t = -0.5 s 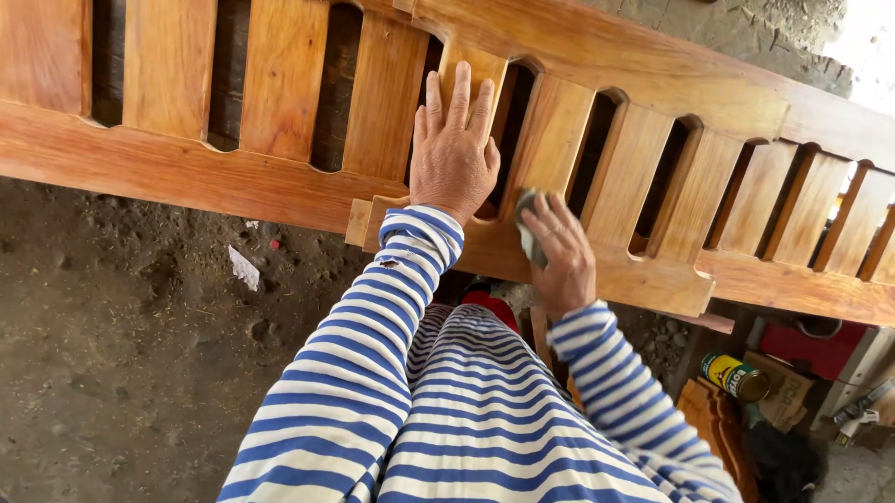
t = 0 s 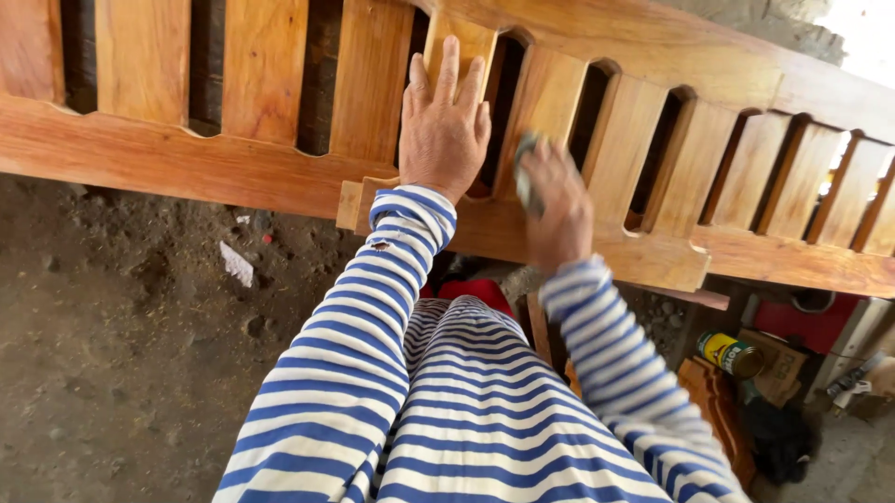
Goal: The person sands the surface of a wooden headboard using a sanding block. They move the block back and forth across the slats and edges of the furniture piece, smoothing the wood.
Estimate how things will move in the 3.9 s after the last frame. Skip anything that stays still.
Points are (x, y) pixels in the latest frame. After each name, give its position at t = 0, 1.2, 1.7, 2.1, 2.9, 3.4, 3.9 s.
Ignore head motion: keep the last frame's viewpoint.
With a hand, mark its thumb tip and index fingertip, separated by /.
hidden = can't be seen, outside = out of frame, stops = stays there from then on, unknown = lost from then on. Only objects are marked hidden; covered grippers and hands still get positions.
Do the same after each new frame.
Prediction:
gray folded sandpaper: (527, 175) (536, 120) (515, 182) (508, 165) (499, 181) (525, 272) (532, 220)
left hand: (484, 103)/(477, 57) (464, 148)/(462, 109) (472, 148)/(470, 114) (467, 150)/(466, 111) (473, 164)/(467, 120) (468, 191)/(461, 143) (539, 216)/(529, 224)
right hand: (533, 183)/(528, 150) (540, 144)/(535, 108) (536, 193)/(503, 166) (520, 176)/(499, 155) (503, 197)/(484, 166) (541, 273)/(529, 266) (532, 258)/(533, 257)

